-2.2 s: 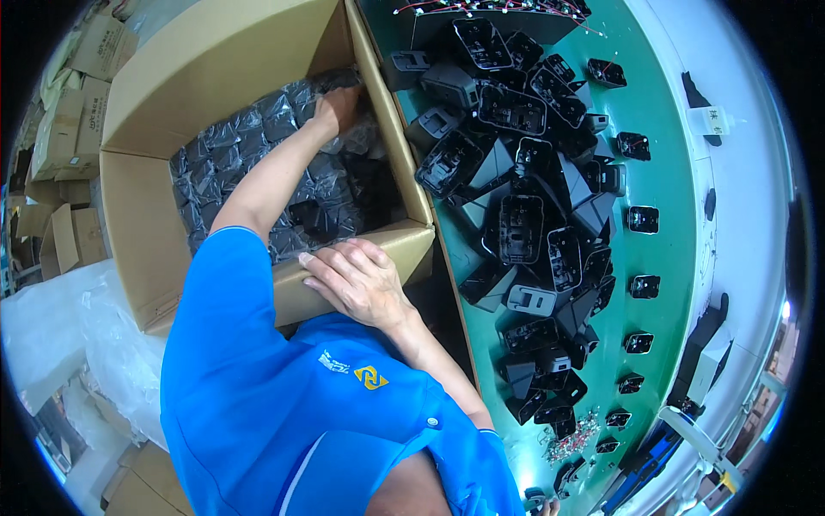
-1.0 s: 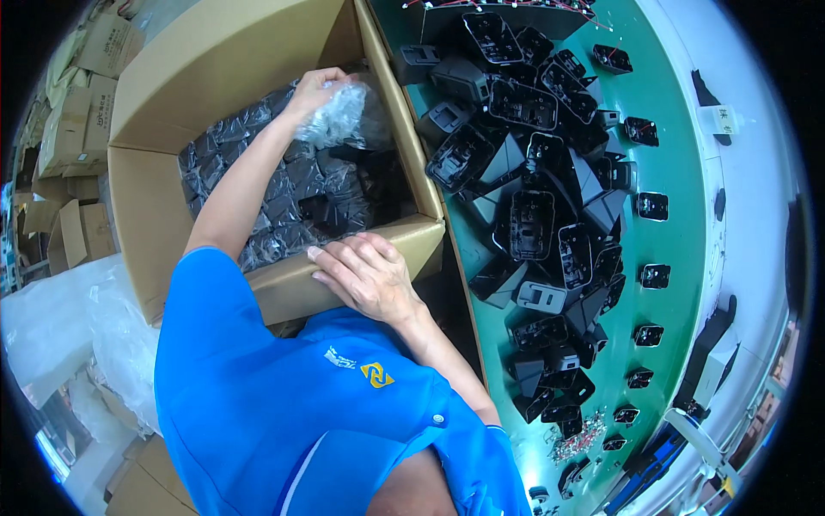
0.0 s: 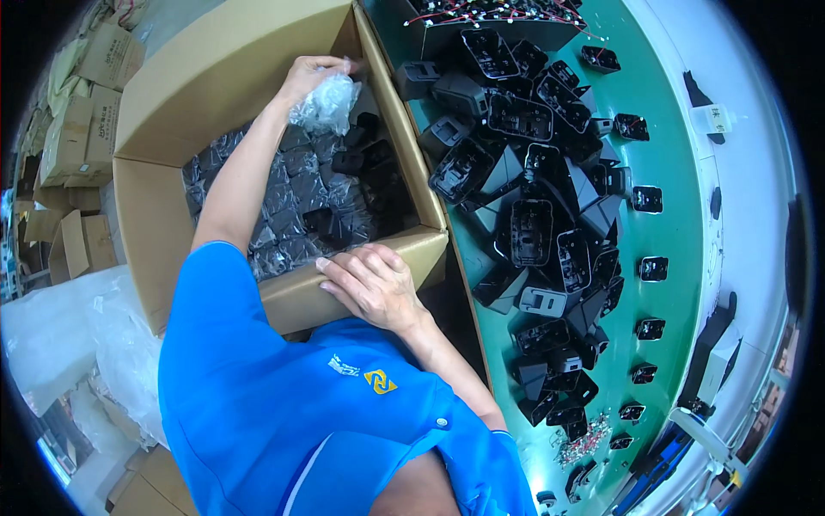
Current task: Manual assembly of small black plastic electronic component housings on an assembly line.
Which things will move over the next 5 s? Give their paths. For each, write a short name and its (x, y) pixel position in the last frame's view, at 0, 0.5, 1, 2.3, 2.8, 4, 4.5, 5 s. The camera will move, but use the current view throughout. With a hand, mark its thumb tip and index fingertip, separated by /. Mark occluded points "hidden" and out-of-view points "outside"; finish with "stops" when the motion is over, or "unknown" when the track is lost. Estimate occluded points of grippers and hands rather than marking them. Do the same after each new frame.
crumpled bunch of clear plastic bags: (326, 103) (375, 227) (360, 255) (367, 267) (367, 268) (368, 265) hidden hidden
crumpled bunch of clear plastic bags: hidden hidden hidden hidden hidden (342, 185) (359, 186) (344, 207)
left hand: (344, 73)/(346, 70) (401, 178)/(398, 189) (338, 208)/(342, 182) (351, 123)/(338, 101) (369, 227)/(377, 217) (368, 206)/(369, 198) (367, 154)/(369, 158) (371, 163)/(379, 158)
right hand: (325, 276)/(322, 254) (337, 239)/(423, 179) (368, 270)/(361, 230) (355, 282)/(358, 255) stops

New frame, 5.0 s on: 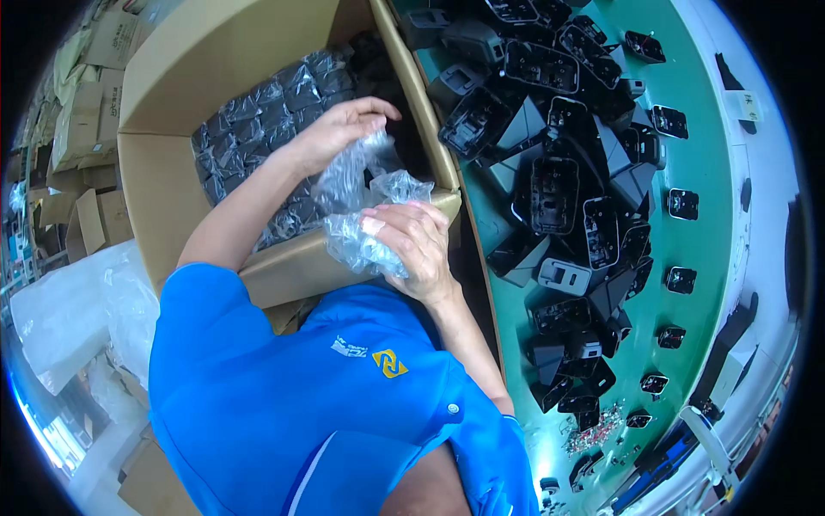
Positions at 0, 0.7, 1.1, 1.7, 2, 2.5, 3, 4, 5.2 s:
crumpled bunch of clear plastic bags: hidden hidden (372, 231) (377, 230) (374, 231) (375, 232) (374, 231) (395, 215) hidden
crumpled bunch of clear plastic bags: (352, 169) (360, 151) (334, 139) (359, 124) (322, 110) (336, 92) (329, 84) (451, 214) hidden
left hand: (379, 122)/(388, 117) (376, 145)/(374, 139) (348, 107)/(343, 107) (358, 94)/(354, 99) (341, 86)/(336, 87) (339, 66)/(345, 66) (346, 48)/(343, 54) (386, 156)/(417, 115) (377, 193)/(378, 188)

